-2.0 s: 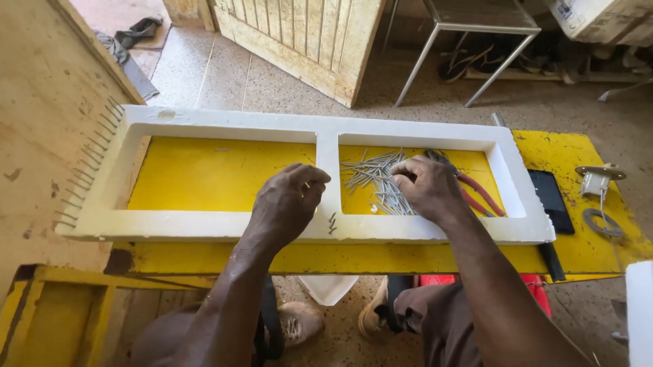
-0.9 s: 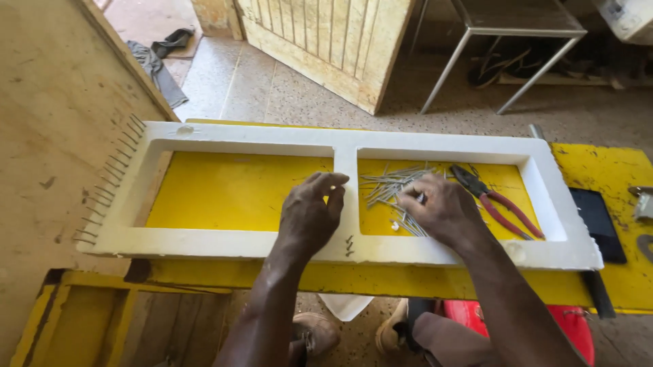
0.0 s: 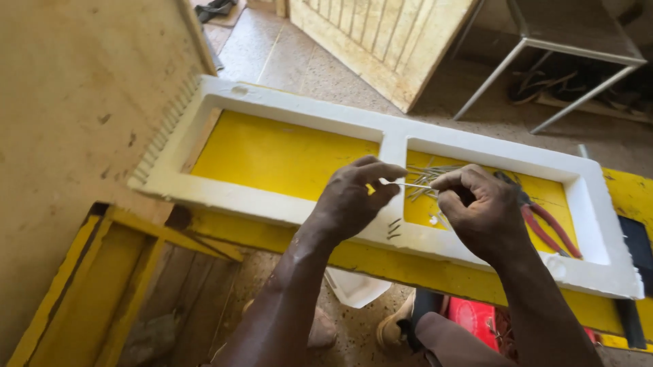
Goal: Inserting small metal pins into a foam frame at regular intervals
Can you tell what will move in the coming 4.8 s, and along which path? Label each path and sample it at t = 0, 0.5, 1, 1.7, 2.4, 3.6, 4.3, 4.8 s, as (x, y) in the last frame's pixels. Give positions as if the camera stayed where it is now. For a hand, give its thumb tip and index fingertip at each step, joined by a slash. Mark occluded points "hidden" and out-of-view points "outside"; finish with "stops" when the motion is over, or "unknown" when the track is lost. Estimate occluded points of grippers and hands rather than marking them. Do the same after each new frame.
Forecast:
small metal nail: (410, 186) (402, 189) (402, 207) (404, 207) (406, 208) (402, 213) (392, 219) (390, 219)
left hand: (396, 190)/(403, 171) (398, 206)/(404, 200) (390, 216)/(398, 211) (394, 215)/(397, 212) (394, 212)/(398, 210) (388, 219)/(395, 214) (384, 211)/(391, 220) (379, 209)/(389, 215)
right hand: (444, 199)/(437, 189) (409, 198)/(405, 185) (409, 210)/(408, 200) (411, 210)/(410, 201) (413, 209)/(412, 201) (413, 215)/(412, 207) (401, 217)/(405, 213) (403, 220)/(406, 212)

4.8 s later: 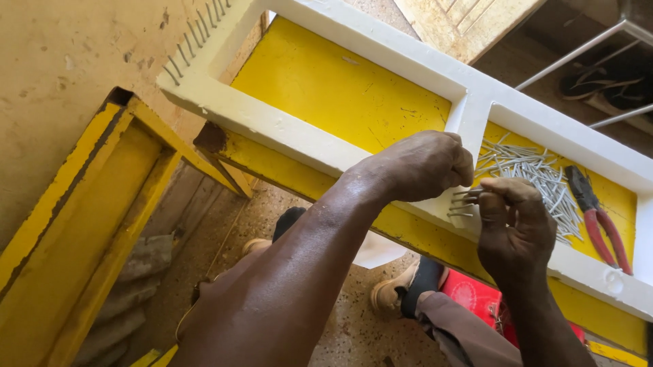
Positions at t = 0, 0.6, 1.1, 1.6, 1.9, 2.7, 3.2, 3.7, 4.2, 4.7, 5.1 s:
left hand: (454, 178)/(463, 188) (471, 194)/(475, 189) (470, 195)/(473, 190) (466, 194)/(469, 193) (468, 193)/(467, 195) (473, 195)/(469, 191) (468, 194)/(466, 192) (468, 190)/(466, 187) (466, 190)/(455, 193) (458, 188)/(446, 196) (460, 181)/(453, 191)
right hand: (484, 196)/(491, 188) (488, 190)/(488, 189) (481, 195)/(480, 190) (484, 198)/(472, 193) (485, 199)/(479, 200) (491, 191)/(487, 189) (483, 190)/(478, 184) (475, 201)/(478, 189) (474, 192)/(481, 191) (470, 196)/(476, 191) (476, 194)/(470, 188)

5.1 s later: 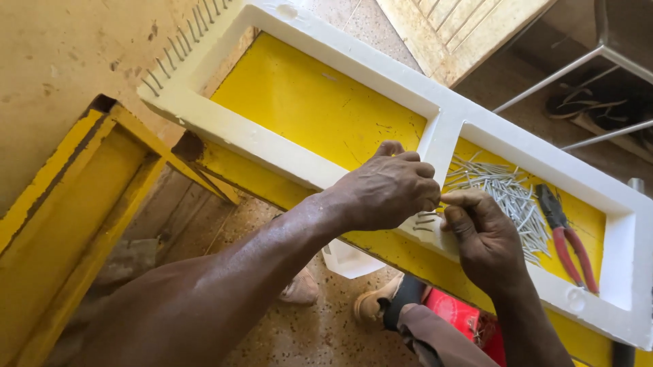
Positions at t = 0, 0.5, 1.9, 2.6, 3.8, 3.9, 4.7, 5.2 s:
red-handled pliers: (561, 229) (561, 229) (561, 229) (561, 229) (575, 245) (508, 246) (478, 242) (487, 249)
left hand: (431, 197)/(425, 206) (425, 205)/(420, 212) (437, 205)/(416, 207) stops
right hand: (447, 210)/(442, 204) (457, 218)/(448, 210) (445, 207)/(441, 212) (470, 191)/(449, 192) (570, 277)/(571, 244) (502, 274)/(514, 238) (470, 273)/(482, 234) (482, 284)/(493, 241)

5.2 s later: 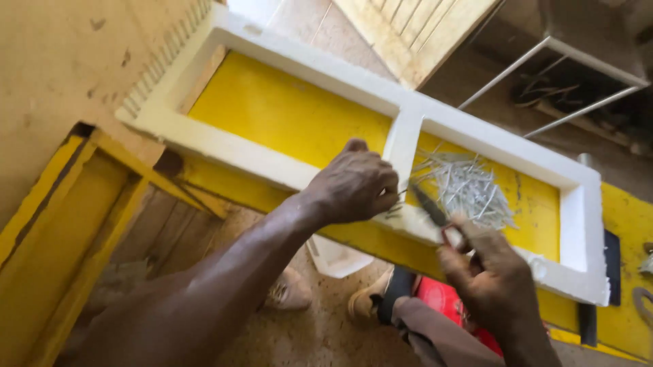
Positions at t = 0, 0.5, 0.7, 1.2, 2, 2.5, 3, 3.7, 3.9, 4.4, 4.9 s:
red-handled pliers: (446, 226) (451, 227) (450, 226) (462, 222) (546, 204) (556, 209) (565, 211) (563, 208) (547, 202) (475, 205) (475, 205)
small metal nail: (401, 193) (400, 192) (402, 189) (400, 191) (397, 193) (392, 194) (381, 194) (379, 198) (380, 195) (380, 188) (403, 194)
left hand: (393, 194)/(380, 199) (391, 194)/(379, 198) (393, 193)/(378, 196) (393, 194)/(380, 196) (394, 199)/(386, 197) (389, 198)/(384, 193) (376, 194)/(370, 193) (375, 199)/(370, 195) (379, 209)/(382, 201) (364, 180)/(365, 188) (366, 180)/(378, 168)
right hand: (446, 258)/(453, 220) (450, 261)/(460, 222) (451, 258)/(461, 221) (463, 257)/(469, 218) (530, 217)/(550, 215) (527, 223)/(540, 224) (525, 215)/(538, 226) (527, 224)/(535, 215) (525, 209)/(528, 206) (418, 183)/(418, 174) (418, 197)/(418, 192)

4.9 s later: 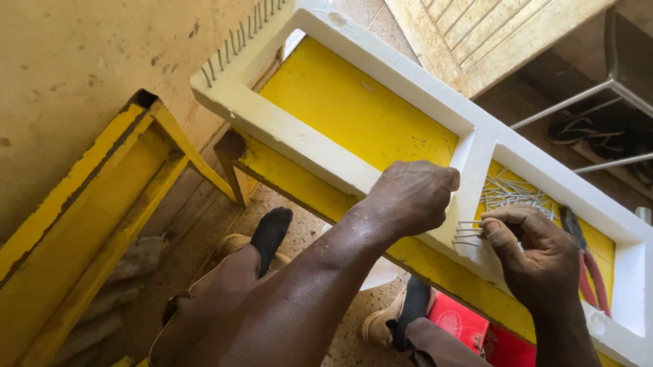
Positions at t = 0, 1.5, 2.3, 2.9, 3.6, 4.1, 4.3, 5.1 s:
small metal nail: (470, 222) (467, 226) (466, 224) (461, 226) (459, 233) (460, 229) (461, 228) (472, 230)
left hand: (434, 200)/(446, 190) (432, 259)/(434, 219) (434, 252)/(429, 220) (433, 252)/(427, 219) (432, 246)/(428, 220) (431, 257)/(423, 219) (432, 256)/(424, 220) (441, 256)/(428, 219)
right hand: (489, 228)/(488, 223) (484, 231)/(477, 232) (478, 228)/(482, 221) (472, 231)/(475, 221) (469, 242)/(471, 231) (473, 236)/(475, 226) (472, 234)/(474, 224) (488, 235)/(486, 223)

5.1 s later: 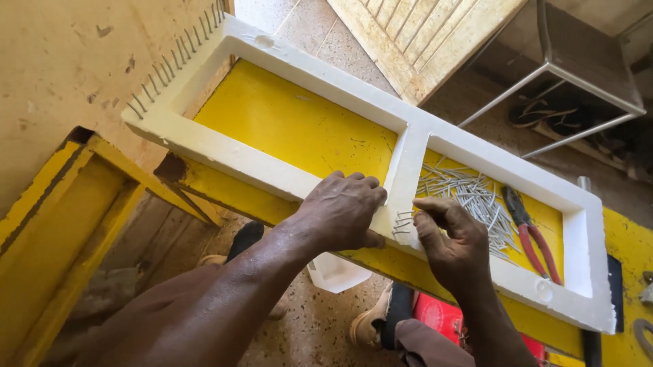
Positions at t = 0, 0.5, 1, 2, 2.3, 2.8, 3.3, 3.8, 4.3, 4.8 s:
small metal nail: hidden hidden hidden hidden (479, 180) (418, 197) (417, 196) (416, 203) (416, 202) (416, 208)
left hand: (383, 242)/(370, 208) (386, 238)/(375, 206) (393, 238)/(376, 210) (404, 198)/(403, 194) (398, 197)/(404, 192) (401, 194)/(410, 190) (399, 200)/(412, 196) (404, 207)/(406, 208) (406, 206)/(407, 208) (399, 189)/(407, 190)
right hand: (419, 216)/(416, 205) (420, 210)/(414, 207) (498, 196)/(489, 184) (456, 215)/(447, 214) (475, 191)/(478, 183) (428, 193)/(435, 183) (424, 193)/(433, 182) (430, 208)/(431, 196) (429, 208)/(430, 196) (429, 202)/(427, 197)

